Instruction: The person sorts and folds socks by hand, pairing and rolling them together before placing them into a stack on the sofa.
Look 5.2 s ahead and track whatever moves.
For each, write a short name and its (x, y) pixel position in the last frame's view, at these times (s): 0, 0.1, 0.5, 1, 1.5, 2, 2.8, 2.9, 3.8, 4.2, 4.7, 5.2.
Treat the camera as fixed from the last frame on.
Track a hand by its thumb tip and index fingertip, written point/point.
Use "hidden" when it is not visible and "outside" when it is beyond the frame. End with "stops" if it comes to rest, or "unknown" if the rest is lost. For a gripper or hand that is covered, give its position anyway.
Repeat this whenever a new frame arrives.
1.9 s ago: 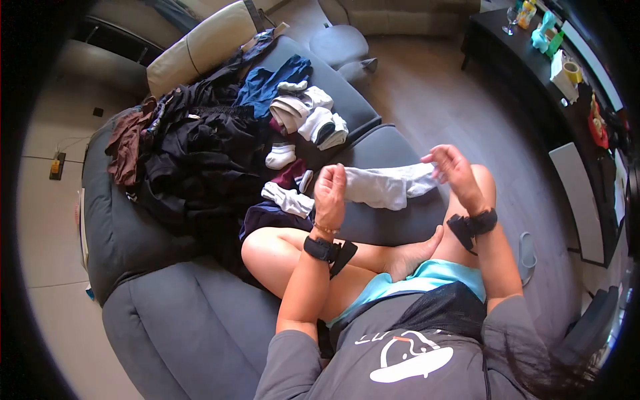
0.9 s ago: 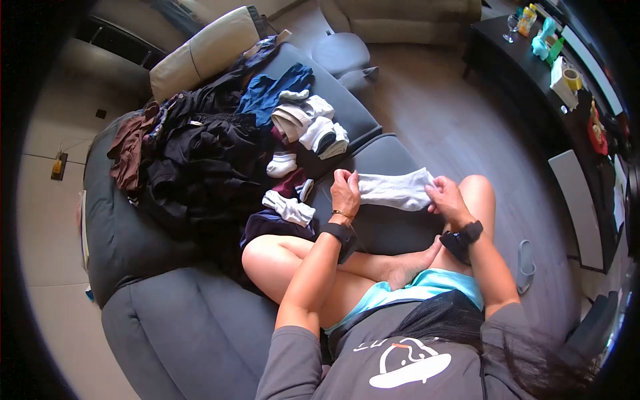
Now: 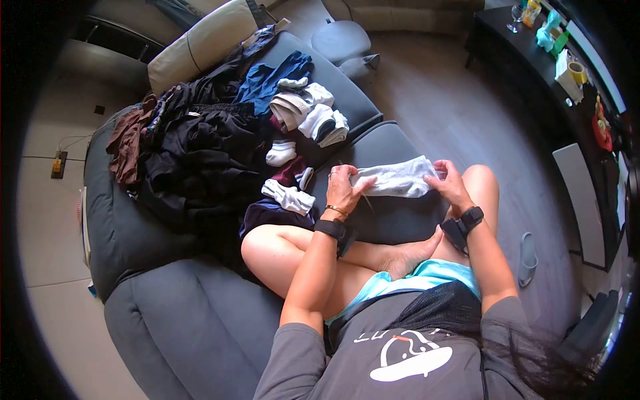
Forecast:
light grey sock: (394, 178) (395, 182) (394, 182) (394, 182) (395, 182) (399, 167) (394, 181) (395, 182) (387, 168) (386, 163) (391, 172) (391, 187)
light grey sock: (418, 179) (418, 179) (418, 179) (418, 179) (418, 179) (418, 179) hidden hidden (388, 167) (386, 163) (392, 172) (390, 187)
left hand: (369, 177)/(352, 175) (372, 183)/(354, 177) (371, 194)/(360, 181) (359, 176)/(350, 172) (365, 181)/(360, 181) (357, 160)/(353, 162) (360, 172)/(350, 178) (363, 175)/(349, 178) (387, 198)/(383, 200) (370, 194)/(368, 176) (385, 188)/(380, 185) (386, 190)/(381, 184)
right hand: (426, 175)/(431, 169) (426, 177)/(433, 166) (426, 176)/(430, 162) (430, 172)/(433, 163) (424, 182)/(428, 169) (441, 160)/(443, 156) (424, 173)/(428, 162) (424, 176)/(430, 165) (400, 212)/(385, 190) (393, 194)/(389, 184) (400, 203)/(400, 180) (407, 198)/(406, 173)

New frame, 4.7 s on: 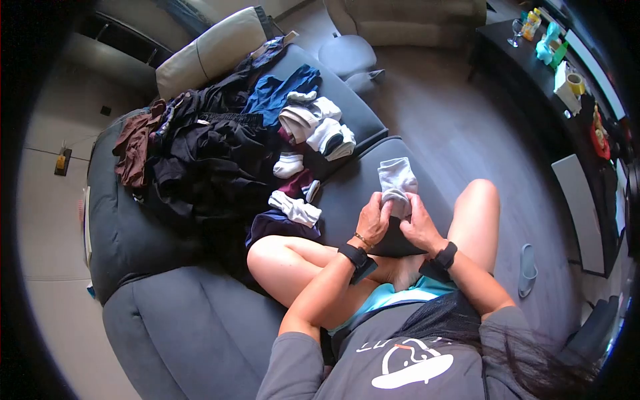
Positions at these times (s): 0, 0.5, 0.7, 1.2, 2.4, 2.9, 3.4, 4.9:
light grey sock: (397, 186) (398, 200) (395, 212) (395, 171) (399, 188) stops
light grey sock: (397, 186) (398, 200) (395, 212) (395, 171) (397, 187) stops
left hand: (390, 201)/(386, 199) (394, 203)/(389, 197) (382, 198)/(382, 190) (393, 208)/(397, 199) (390, 193)/(386, 190) (387, 190)/(383, 190) (381, 184)/(378, 185) (398, 204)/(399, 193)
right hand: (405, 216)/(406, 194) (414, 210)/(414, 186) (411, 214)/(407, 193) (418, 196)/(411, 188) (418, 191)/(411, 198) (409, 212)/(414, 203) (411, 213)/(414, 205) (413, 202)/(409, 193)

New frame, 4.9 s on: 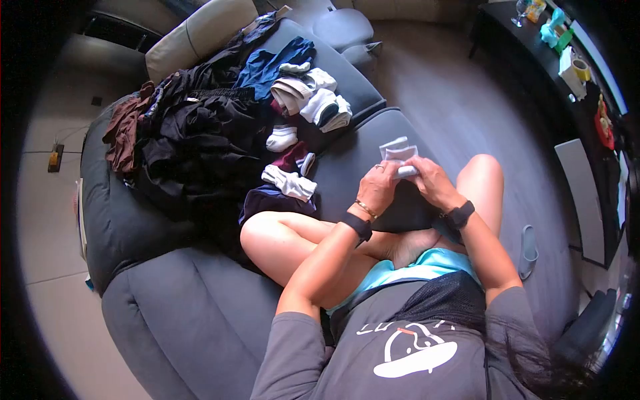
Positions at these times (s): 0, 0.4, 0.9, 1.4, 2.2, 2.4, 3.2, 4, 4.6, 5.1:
light grey sock: (400, 160) (401, 178) (403, 177) (401, 179) (397, 172) (400, 161) (413, 163) (369, 149) (385, 155) (389, 149)
light grey sock: (400, 160) (401, 178) (403, 177) (401, 179) (397, 172) (400, 161) (413, 163) (369, 149) (385, 155) (389, 149)
left hand: (397, 177)/(398, 165) (394, 172)/(387, 167) (390, 167)/(385, 157) (395, 176)/(383, 173) (364, 147)/(367, 151) (382, 156)/(374, 157) (390, 193)/(398, 156) (371, 161)/(379, 159) (384, 159)/(383, 158) (382, 159)/(383, 158)
right hand: (413, 175)/(409, 165) (409, 172)/(413, 167) (410, 170)/(417, 163) (410, 183)/(415, 172) (411, 179)/(408, 168) (411, 166)/(411, 157) (409, 163)/(414, 154) (379, 158)/(363, 161) (393, 152)/(392, 161) (390, 152)/(388, 146)

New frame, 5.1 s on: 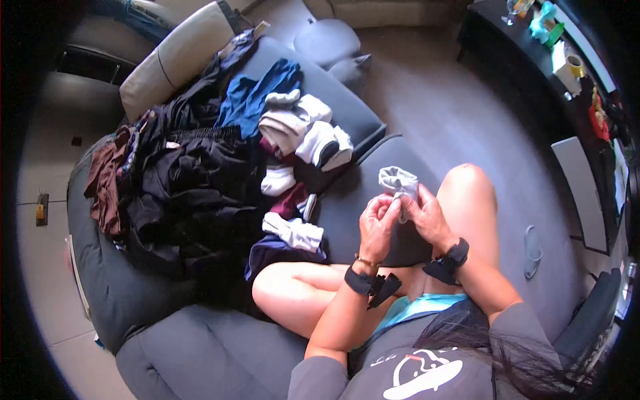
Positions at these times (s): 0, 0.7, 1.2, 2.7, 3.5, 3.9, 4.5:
light grey sock: (399, 188) (400, 191) (393, 216) (387, 197) (346, 180) stops
light grey sock: (399, 188) (400, 191) (393, 216) (387, 197) (346, 180) stops
white socks: (293, 231) (293, 231) (293, 231) (293, 231) (293, 231) (293, 231) (307, 237)
left hand: (395, 203)/(395, 201) (401, 207)/(401, 208) (389, 210)/(392, 206) (384, 201)/(376, 200) (342, 190)/(315, 187) (308, 191)/(298, 198) (300, 231)/(290, 226)
right hand: (404, 197)/(399, 186) (407, 207)/(411, 176) (405, 216)/(399, 200) (414, 206)/(404, 207) (400, 218)/(395, 214) (400, 219)/(396, 216) (396, 223)/(392, 222)

